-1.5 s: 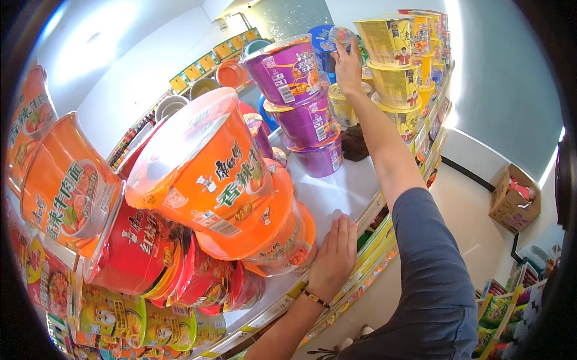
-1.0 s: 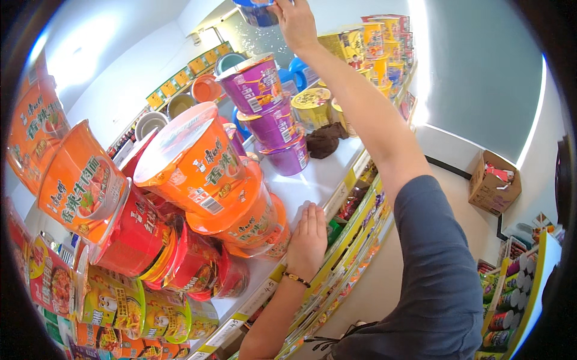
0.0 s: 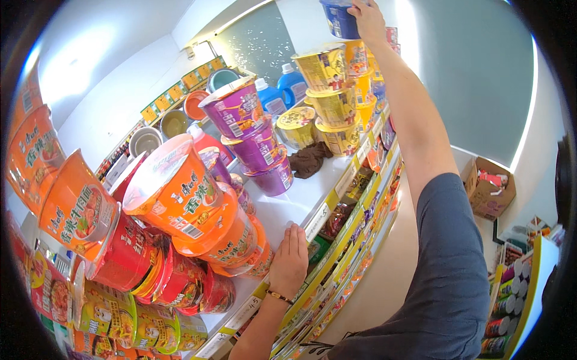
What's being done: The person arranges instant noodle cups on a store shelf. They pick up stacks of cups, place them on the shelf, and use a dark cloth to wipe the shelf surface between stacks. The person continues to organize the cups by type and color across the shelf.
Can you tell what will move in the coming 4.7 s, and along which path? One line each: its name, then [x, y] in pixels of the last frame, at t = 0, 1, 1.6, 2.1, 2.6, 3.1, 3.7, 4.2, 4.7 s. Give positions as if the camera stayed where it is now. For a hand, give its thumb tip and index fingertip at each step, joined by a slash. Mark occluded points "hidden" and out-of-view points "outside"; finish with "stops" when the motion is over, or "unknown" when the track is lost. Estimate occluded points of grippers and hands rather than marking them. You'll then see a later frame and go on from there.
blue noodle cup: [343, 19] [330, 26] [343, 37] stops
dark brown cloth: [309, 159] [309, 159] [302, 165] [311, 170] [316, 170] [318, 170] [301, 190] [300, 179] [401, 242]
left hand: [300, 252]/[295, 230] [300, 250]/[297, 230] [301, 250]/[297, 229] [299, 250]/[296, 228] [300, 248]/[297, 228] [299, 248]/[298, 227] [299, 244]/[298, 223] stops
right hand: [345, 12]/[346, 7] [335, 12]/outside [290, 160]/[302, 151] [306, 168]/[311, 160] [315, 171]/[326, 155] [320, 168]/[331, 161] [301, 182]/[308, 180] [303, 160]/[307, 164] [412, 216]/[405, 219]

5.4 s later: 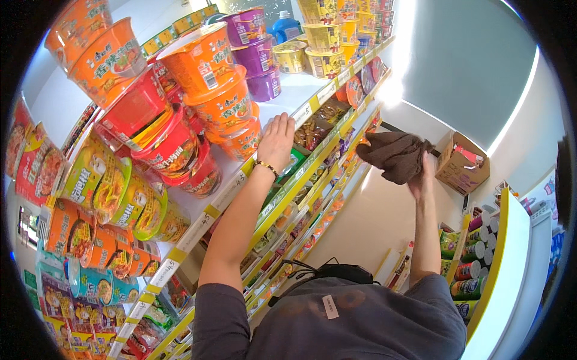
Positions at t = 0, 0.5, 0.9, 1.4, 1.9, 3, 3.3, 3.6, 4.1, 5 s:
dark brown cloth: [395, 155] [358, 215] [380, 264] [388, 284] [381, 282] [378, 286] [373, 285] [372, 281] [370, 285] [376, 289]
stack of three purple noodle cups: [255, 57] [255, 57] [253, 56] [253, 58] [263, 55] [298, 50] stops
left hand: [284, 142]/[288, 120] [310, 108]/[295, 87] [280, 76]/[236, 78] [272, 73]/[233, 78] [278, 73]/[243, 74] [304, 75]/[278, 64] [309, 76]/[273, 67] [295, 79]/[257, 80] [242, 88]/[230, 108] [234, 89]/[212, 96]
right hand: [422, 155]/[405, 145] [368, 214]/[362, 204] [384, 261]/[381, 254] [393, 280]/[390, 273] [388, 279]/[384, 273] [384, 281]/[379, 276] [379, 282]/[375, 276] [378, 277]/[374, 272] [376, 281]/[372, 276] [382, 285]/[377, 279]

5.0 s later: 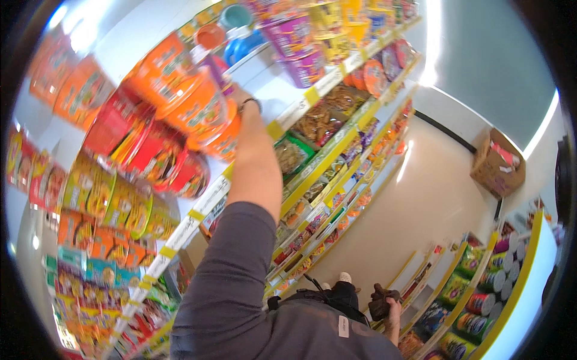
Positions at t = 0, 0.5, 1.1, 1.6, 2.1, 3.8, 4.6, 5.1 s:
dark brown cloth: [381, 302] [380, 294] [377, 299] [376, 302] [376, 298] [364, 231] [266, 165] [287, 138]
stack of two purple noodle cups: [220, 79] [206, 80] [220, 79] [222, 74] [229, 67] [240, 56] [240, 56] hidden
stack of three orange noodle cups: [195, 106] [195, 106] [195, 106] [195, 106] [195, 106] [195, 106] [192, 107] [222, 69]
left hand: [236, 82]/[215, 91] [238, 78]/[216, 91] [237, 77]/[208, 96] [245, 69]/[213, 87] [247, 58]/[224, 80] [235, 156]/[195, 148] [236, 138]/[193, 139] [257, 107]/[209, 100]
right hand: [388, 299]/[384, 290] [387, 293]/[384, 286] [384, 297]/[381, 291] [382, 298]/[378, 291] [382, 296]/[378, 289] [360, 218]/[364, 216] [237, 145]/[241, 102] [263, 108]/[261, 71]

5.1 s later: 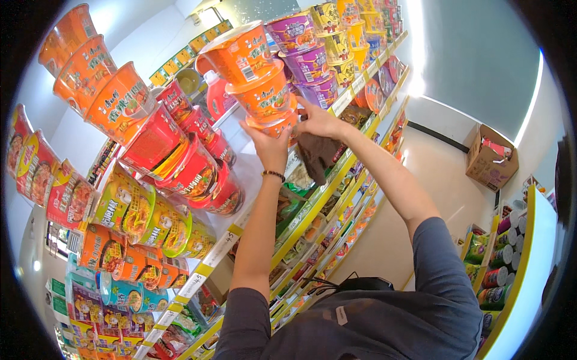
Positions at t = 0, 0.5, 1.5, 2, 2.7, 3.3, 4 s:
dark brown cloth: [317, 154] [345, 148] [420, 273] [411, 273] [411, 272] [391, 260] [394, 265]
stack of three orange noodle cups: [262, 92] [281, 85] [275, 83] stops
stack of three orange noodle cups: [86, 74] [86, 74] [86, 74] [86, 74] [86, 74] [93, 72] [100, 63]
left hand: [289, 127]/[243, 120] [305, 121]/[271, 108] [296, 99]/[248, 90] [301, 114]/[263, 103] [296, 120]/[258, 106] [90, 59]/[52, 98] [105, 53]/[70, 78]
right hand: [296, 127]/[290, 95] [331, 124]/[324, 98] [430, 257]/[428, 245] [421, 257]/[420, 247] [420, 255]/[418, 245] [394, 244]/[391, 236] [396, 248]/[394, 241]

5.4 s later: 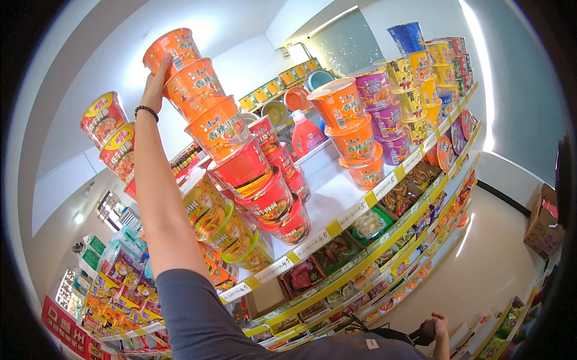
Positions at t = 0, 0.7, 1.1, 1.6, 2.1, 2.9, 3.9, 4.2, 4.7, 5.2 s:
dark brown cloth: [424, 333] [425, 329] [426, 331] [428, 333] [428, 339] outside outside outside outside [432, 351]
stack of three orange noodle cups: [194, 88] [194, 88] [192, 89] [199, 75] [240, 61] [270, 68] [309, 127] [319, 135] stops
left hand: [168, 55]/[171, 67] [199, 104]/[169, 121] [216, 118]/[187, 126] [221, 103]/[212, 113] [257, 69]/[229, 80] [300, 89]/[265, 92] [329, 146]/[302, 144] [337, 157]/[310, 150] [339, 158]/[316, 150] [336, 173]/[319, 167]
right hand: [433, 320]/[433, 314] [432, 315]/[432, 309] [433, 316]/[431, 311] [435, 320]/[433, 315] [437, 325]/[436, 321] [441, 349]/[441, 345] [446, 355]/[446, 352] outside/[443, 359] [441, 359]/[442, 355] [438, 343]/[439, 338]

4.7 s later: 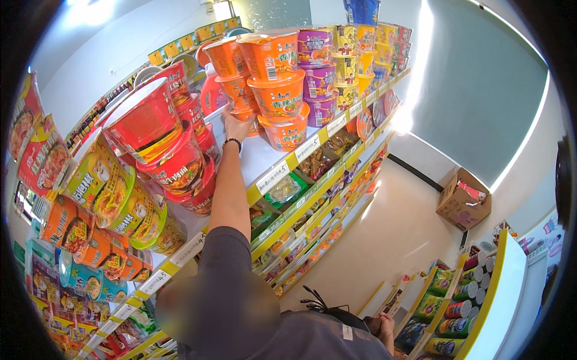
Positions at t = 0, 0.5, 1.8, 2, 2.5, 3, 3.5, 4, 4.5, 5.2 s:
dark brown cloth: [373, 325] [368, 310] [354, 298] [354, 297] [354, 301] [361, 304] [364, 307] [366, 308] [366, 297] [285, 207]
stack of three red noodle cups: [174, 164] [174, 164] [174, 164] [185, 164] [180, 161] [188, 154] [231, 128] [233, 126] [234, 129] [228, 129]
left hand: [254, 116]/[228, 106] [253, 131]/[232, 124] [204, 186]/[157, 187] [218, 206]/[171, 202] [209, 191]/[161, 189] [215, 184]/[174, 177] [248, 168]/[210, 150] [251, 167]/[215, 150] [246, 173]/[215, 151] [238, 138]/[203, 116]
right hand: [380, 316]/[380, 313] [372, 302]/[371, 298] [355, 286]/[353, 279] [354, 286]/[353, 279] [355, 291]/[353, 284] [362, 294]/[361, 287] [368, 296]/[366, 291] [370, 298]/[369, 291] [368, 285]/[365, 277] [271, 175]/[282, 158]

